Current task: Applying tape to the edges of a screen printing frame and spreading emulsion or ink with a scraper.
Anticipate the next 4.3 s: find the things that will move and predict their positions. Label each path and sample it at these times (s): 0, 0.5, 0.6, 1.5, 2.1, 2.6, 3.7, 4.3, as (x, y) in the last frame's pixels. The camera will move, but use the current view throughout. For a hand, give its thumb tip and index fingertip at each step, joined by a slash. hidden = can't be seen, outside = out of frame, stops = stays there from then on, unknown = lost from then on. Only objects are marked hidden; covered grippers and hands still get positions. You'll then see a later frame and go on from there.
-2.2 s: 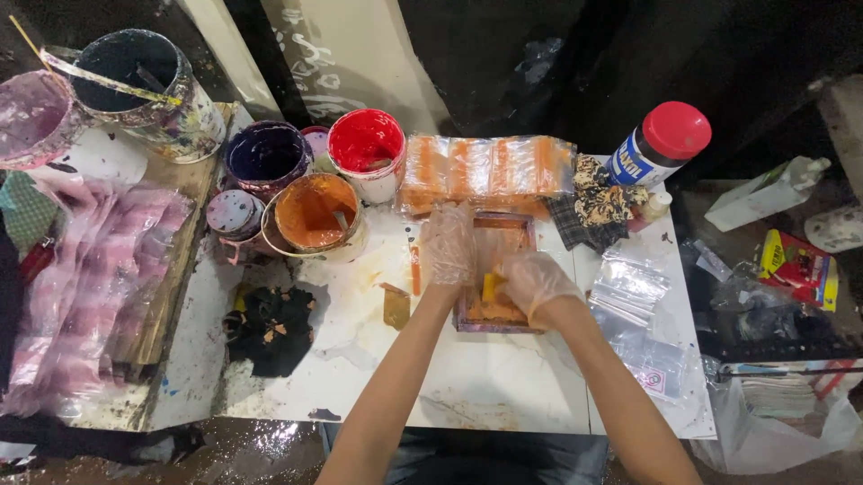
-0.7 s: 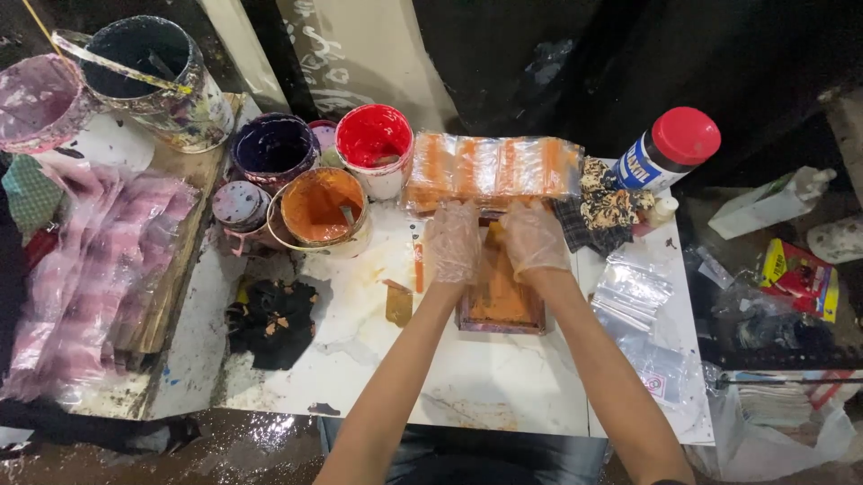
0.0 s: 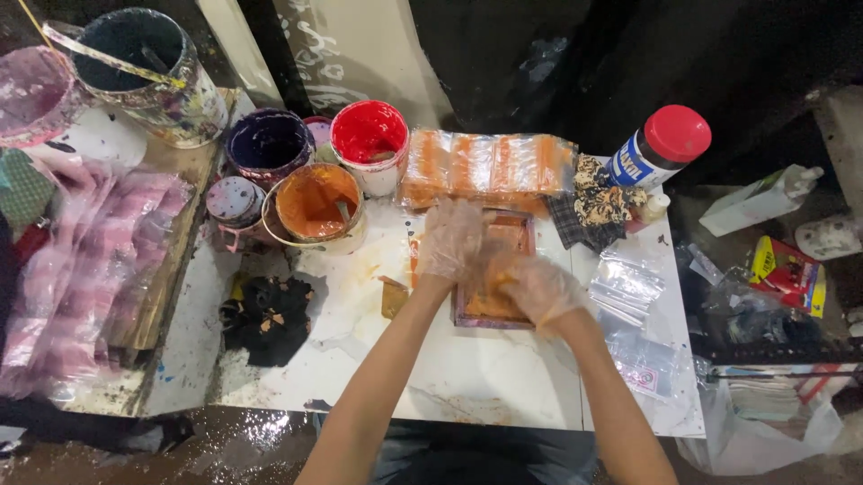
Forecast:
yellow squeegee: (502, 278) (495, 279) (496, 287) (502, 266) (499, 253) (511, 280) (510, 218) (510, 218)
left hand: (483, 222)/(470, 226) (478, 224)/(485, 208) (483, 225)/(489, 209) (484, 200)/(483, 204) (470, 226)/(472, 210) (481, 210)/(483, 216) (408, 229)/(421, 216) (404, 237)/(394, 230)
right hand: (489, 288)/(494, 283) (509, 288)/(505, 289) (505, 297)/(502, 297) (499, 265)/(502, 272) (501, 251)/(501, 257) (503, 285)/(509, 293) (520, 249)/(537, 270) (536, 262)/(536, 268)

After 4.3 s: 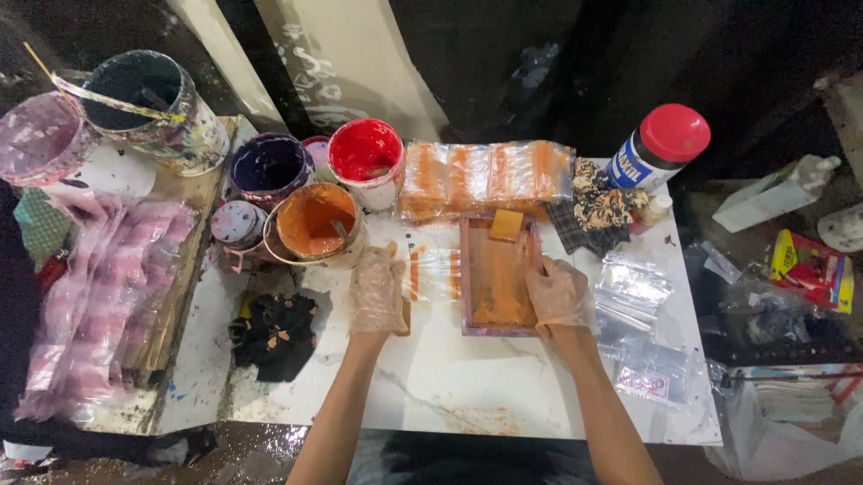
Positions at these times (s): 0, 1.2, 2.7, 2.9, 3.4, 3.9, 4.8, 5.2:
small wooden screen printing frame: (502, 275) (592, 266) (511, 273) stops
yellow squeegee: (507, 225) (606, 211) (517, 229) (517, 229) (517, 229) (517, 227) (520, 274) (517, 245)
left hand: (401, 251)/(392, 244) (412, 285)/(395, 277) (385, 264)/(385, 265) (372, 295)/(373, 290) (472, 237)/(475, 230) (490, 221)/(490, 215) (503, 241)/(506, 228) (509, 232)/(513, 202)
right hand: (534, 270)/(536, 276) (636, 269)/(636, 273) (543, 265)/(545, 278) (536, 269)/(543, 278) (534, 232)/(533, 219) (522, 232)/(521, 220) (531, 285)/(533, 281) (524, 259)/(522, 261)

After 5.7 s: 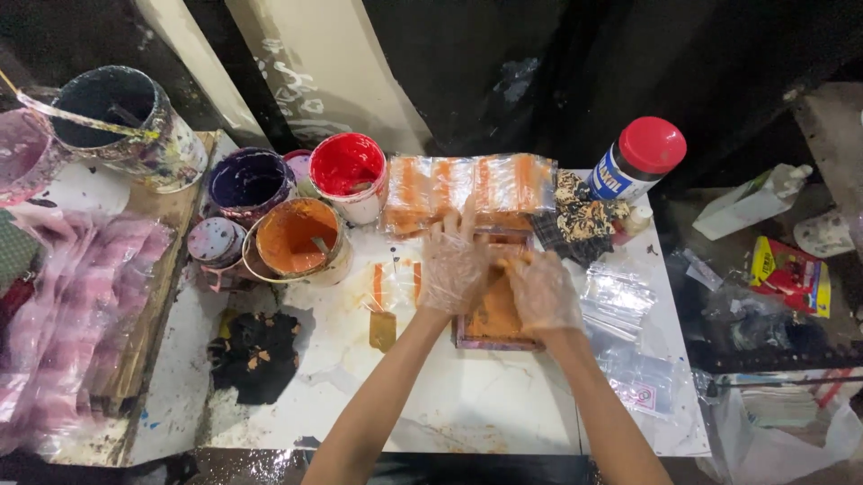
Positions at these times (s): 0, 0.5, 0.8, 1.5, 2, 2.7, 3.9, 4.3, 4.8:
yellow squeegee: (508, 257) (501, 290) (504, 287) (509, 326) (499, 251) (507, 260) (500, 279) (511, 294) (502, 280)
left hand: (486, 241)/(473, 199) (505, 246)/(488, 195) (505, 246)/(478, 199) (487, 233)/(463, 192) (478, 234)/(456, 191) (476, 238)/(476, 205) (492, 254)/(479, 208) (461, 208)/(478, 202) (422, 224)/(466, 211)
right hand: (510, 277)/(509, 272) (501, 313)/(494, 303) (504, 296)/(501, 294) (505, 334)/(502, 341) (502, 272)/(498, 262) (507, 273)/(507, 274) (501, 285)/(498, 283) (500, 303)/(500, 301) (504, 290)/(500, 291)

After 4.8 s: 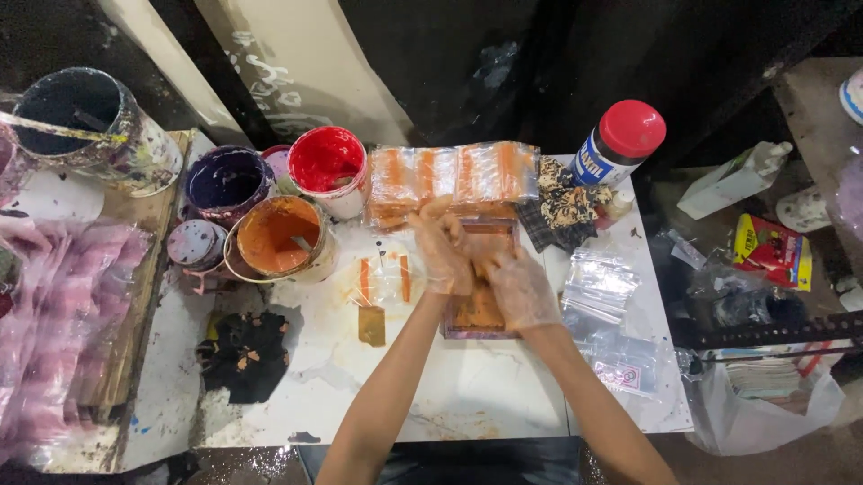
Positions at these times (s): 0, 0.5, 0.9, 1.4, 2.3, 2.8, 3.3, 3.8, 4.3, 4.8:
yellow squeegee: (488, 267) (496, 262) (499, 271) (490, 252) (488, 267) (486, 298) (484, 237) (487, 316) (480, 242) (496, 310)
left hand: (405, 215)/(448, 200) (433, 216)/(463, 215) (417, 216)/(452, 204) (416, 221)/(444, 232) (460, 244)/(457, 217) (453, 250)/(460, 215) (447, 252)/(458, 223) (463, 245)/(457, 221) (460, 246)/(458, 229) (447, 252)/(454, 224)
right hand: (491, 277)/(487, 278) (502, 274)/(507, 277) (493, 276)/(498, 286) (487, 259)/(489, 267) (490, 273)/(487, 269) (482, 311)/(482, 304) (479, 250)/(486, 249) (476, 331)/(476, 325) (487, 251)/(487, 255) (492, 332)/(484, 314)

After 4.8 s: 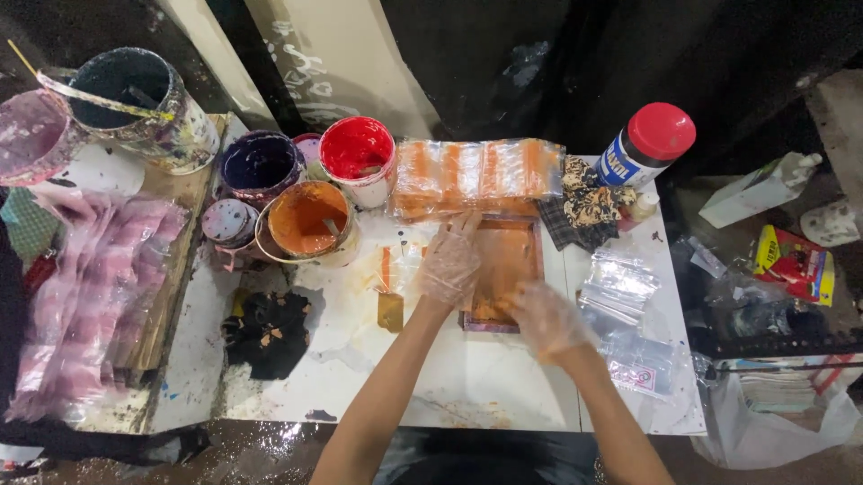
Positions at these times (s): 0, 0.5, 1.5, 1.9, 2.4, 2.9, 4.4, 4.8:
small wooden screen printing frame: (503, 272) (503, 272) (503, 272) (503, 272) (503, 272) (502, 271) (481, 347) (474, 355)
yellow squeegee: (518, 303) (501, 238) (501, 235) (510, 273) (512, 222) (513, 225) (429, 319) (424, 336)
left hand: (470, 245)/(479, 218) (476, 246)/(483, 216) (486, 234)/(488, 195) (482, 233)/(481, 200) (440, 208)/(460, 223) (438, 231)/(442, 224) (435, 212)/(440, 208) (427, 249)/(418, 235)
right hand: (512, 325)/(505, 308) (507, 255)/(508, 261) (504, 244)/(504, 243) (500, 278)/(509, 267) (517, 222)/(514, 217) (513, 257)/(529, 261) (465, 309)/(465, 301) (479, 295)/(474, 291)

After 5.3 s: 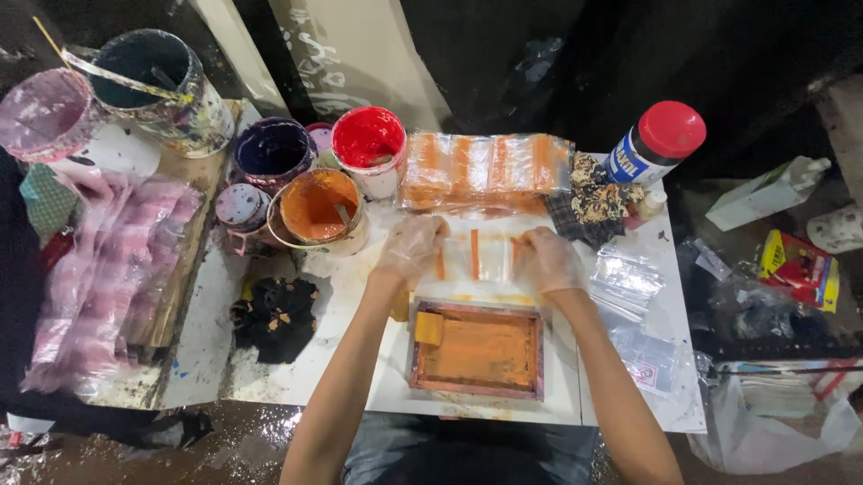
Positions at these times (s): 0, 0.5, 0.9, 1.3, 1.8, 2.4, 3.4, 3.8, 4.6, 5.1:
clear plastic strip with orange stripes: (477, 255) (514, 248) (519, 222) (499, 202) (504, 150) (512, 147) (497, 157) (506, 157) (517, 151) (509, 149)
left hand: (440, 240)/(442, 238) (441, 236)/(468, 224) (445, 207)/(447, 206) (423, 177)/(432, 204) (426, 116)/(422, 123) (435, 129)/(414, 111) (418, 110)/(407, 107) (430, 152)/(432, 146) (449, 112)/(453, 104) (496, 125)/(494, 134)
right hand: (518, 249)/(518, 249) (605, 206)/(605, 194) (598, 211)/(601, 195) (601, 207)/(606, 185) (579, 146)/(584, 138) (576, 153)/(573, 142) (572, 147)/(578, 137) (579, 140)/(576, 125) (586, 137)/(597, 116) (561, 134)/(559, 132)

